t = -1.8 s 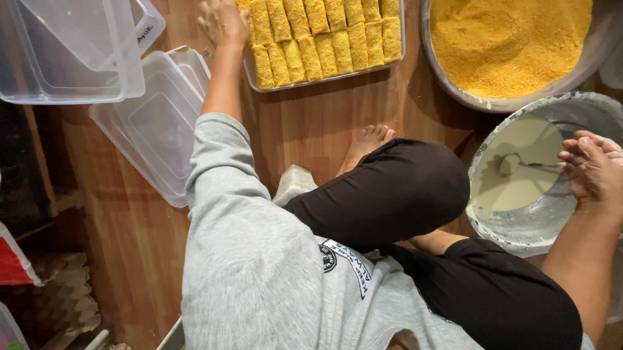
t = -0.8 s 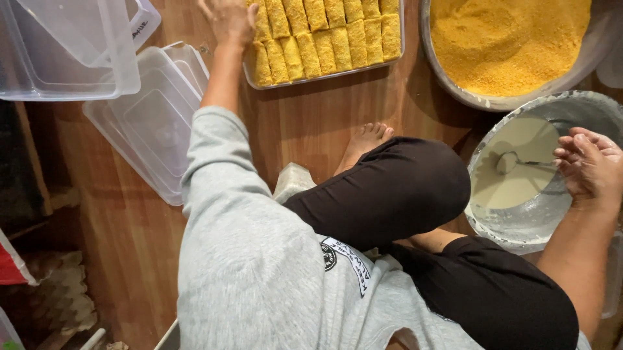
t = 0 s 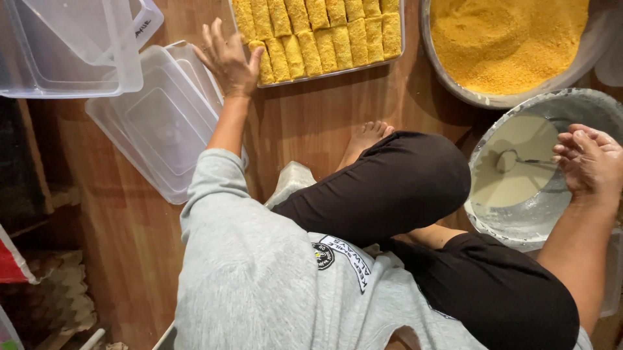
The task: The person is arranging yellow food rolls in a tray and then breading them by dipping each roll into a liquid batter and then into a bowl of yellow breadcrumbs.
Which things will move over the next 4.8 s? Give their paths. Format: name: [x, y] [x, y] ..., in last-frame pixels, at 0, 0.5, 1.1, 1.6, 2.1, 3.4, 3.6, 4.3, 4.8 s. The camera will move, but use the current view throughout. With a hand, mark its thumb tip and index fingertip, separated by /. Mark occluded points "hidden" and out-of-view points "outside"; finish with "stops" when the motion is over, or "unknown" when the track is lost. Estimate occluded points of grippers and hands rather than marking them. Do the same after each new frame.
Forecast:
left hand: [264, 47]/[243, 40] [273, 57]/[251, 43] [308, 43]/[283, 12] [313, 43]/[293, 18] [337, 41]/[319, 11] [347, 15]/outside [286, 8]/outside [295, 11]/[285, 20] [295, 9]/outside
right hand: [579, 132]/[580, 127] [579, 133]/[579, 129] [574, 131]/[570, 128] [568, 129]/[565, 126] [561, 127]/[558, 124] [553, 131]/[550, 129] [555, 132]/[552, 130] stops

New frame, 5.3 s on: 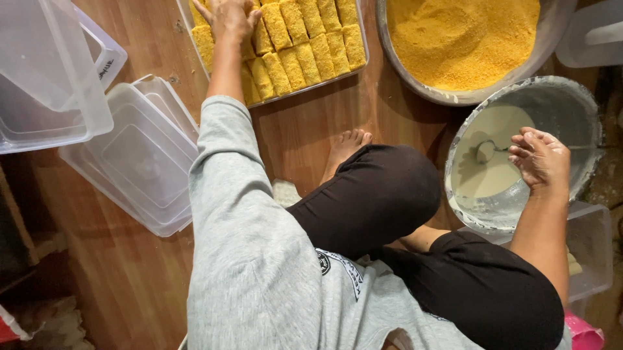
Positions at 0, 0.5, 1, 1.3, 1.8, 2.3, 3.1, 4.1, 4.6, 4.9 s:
food roll: hidden hidden hidden hidden hidden hidden [555, 321] [574, 322] [568, 246] [501, 182]
left hand: [261, 12]/[252, 18] [281, 52]/[253, 6] [287, 49]/[262, 4] [295, 45]/outside [390, 42]/[369, 5] [430, 65]/[432, 25] [575, 185]/outside [586, 215]/outside [599, 256]/outside [573, 232]/[602, 203]
right hand: [529, 133]/[527, 130] [529, 135]/[526, 132] [527, 137]/[525, 133] [527, 142]/[524, 140] [526, 199]/[531, 196] [563, 314]/[563, 312] [544, 315]/[535, 314] [565, 325]/[560, 321] [558, 257]/[564, 241] [500, 183]/[504, 180]

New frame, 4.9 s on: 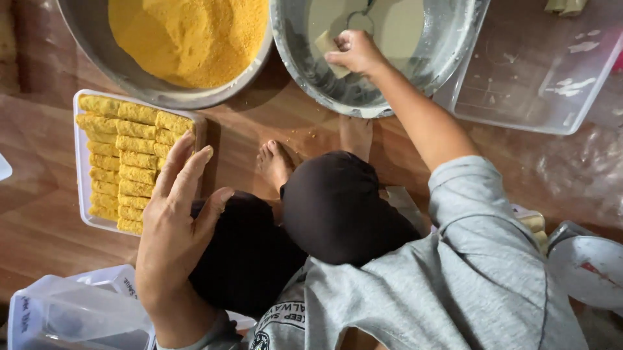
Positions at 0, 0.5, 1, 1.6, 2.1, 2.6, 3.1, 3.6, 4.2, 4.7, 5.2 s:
food roll: [332, 54] [326, 61] [320, 68] [330, 77] [332, 76] [318, 57] [275, 6] [131, 14] [131, 14] [100, 12] [168, 37]
left hand: [231, 194]/[209, 151] [215, 192]/[195, 150] [209, 202]/[187, 161] [184, 253]/[159, 216] [179, 250]/[163, 214] [169, 246]/[149, 212] [127, 172]/[117, 148] [159, 77]/[178, 77] [155, 74]/[177, 75] [166, 6]/outside [142, 26]/[131, 22]
right hand: [331, 58]/[334, 47] [328, 53]/[329, 70] [324, 61]/[309, 55] [320, 56]/[322, 57] [318, 74]/[320, 51] [308, 62]/[315, 57] [290, 8]/outside outside outside outside outside

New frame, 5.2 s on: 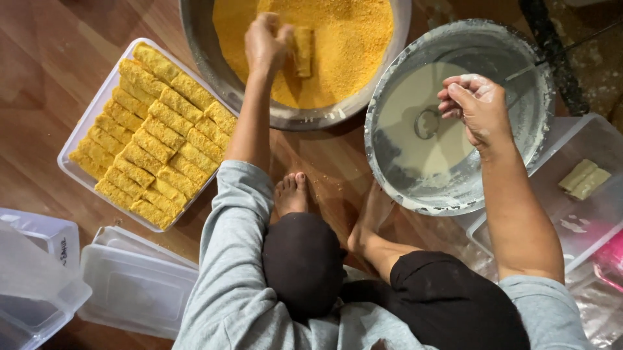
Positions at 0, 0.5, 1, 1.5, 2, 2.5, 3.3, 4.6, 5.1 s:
food roll: [303, 52] [295, 46] [271, 45] [126, 108] [137, 106] [141, 100] [144, 93] hidden hidden
left hand: [291, 32]/[281, 21] [309, 52]/[287, 40] [265, 45]/[264, 42] [107, 102]/[110, 108] [125, 101]/[127, 104] [136, 102]/[125, 103] [136, 98]/[111, 86] [338, 186]/[353, 154] [368, 174]/[381, 150]
right hand: [453, 87]/[449, 82] [443, 91]/[439, 86] [425, 96]/[423, 89] [394, 101]/[390, 96] [388, 103]/[385, 98] [391, 105]/[387, 97] [397, 105]/[393, 97] [603, 195]/[611, 193] [591, 191]/[616, 198]

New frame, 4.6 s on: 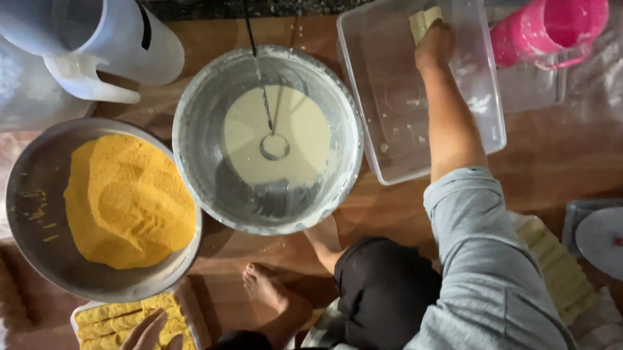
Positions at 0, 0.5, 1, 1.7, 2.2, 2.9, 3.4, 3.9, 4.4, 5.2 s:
food roll: [433, 21] [438, 19] [272, 131] [214, 191] [223, 213] [230, 184] [213, 198] [210, 210] [229, 209] [212, 215]
left hand: [187, 332]/[167, 310] [176, 323]/[159, 307] outside outside outside outside outside outside outside outside
right hand: [430, 36]/[434, 27] [430, 33]/[450, 17] [278, 113]/[277, 109] [236, 173]/[240, 180] [239, 198]/[232, 194] [242, 184]/[237, 159] [212, 184]/[223, 179] [221, 188]/[211, 180] [208, 188]/[221, 183] [243, 193]/[237, 186]

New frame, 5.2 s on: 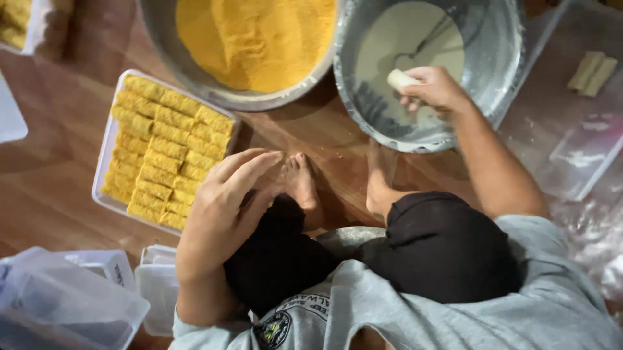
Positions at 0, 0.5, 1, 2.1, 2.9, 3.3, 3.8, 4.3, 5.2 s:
food roll: [403, 82] [208, 35] [208, 35] hidden [213, 12] [195, 23] [140, 64] [64, 186] [96, 173]
left hand: [272, 196]/[276, 157] [237, 98]/[245, 91] [230, 68]/[238, 59] [238, 48]/[225, 26] [254, 30]/[241, 27] [244, 39]/[236, 25] [221, 52]/[205, 42] [102, 156]/[105, 160] [124, 152]/[119, 158]
right hand: [404, 91]/[398, 82] outside/[301, 2] [351, 38]/[351, 42] [378, 33]/[375, 34] [376, 34]/[374, 34] [378, 38]/[374, 37] [360, 45]/[359, 45] [340, 63]/[338, 62] [337, 63]/[337, 61]

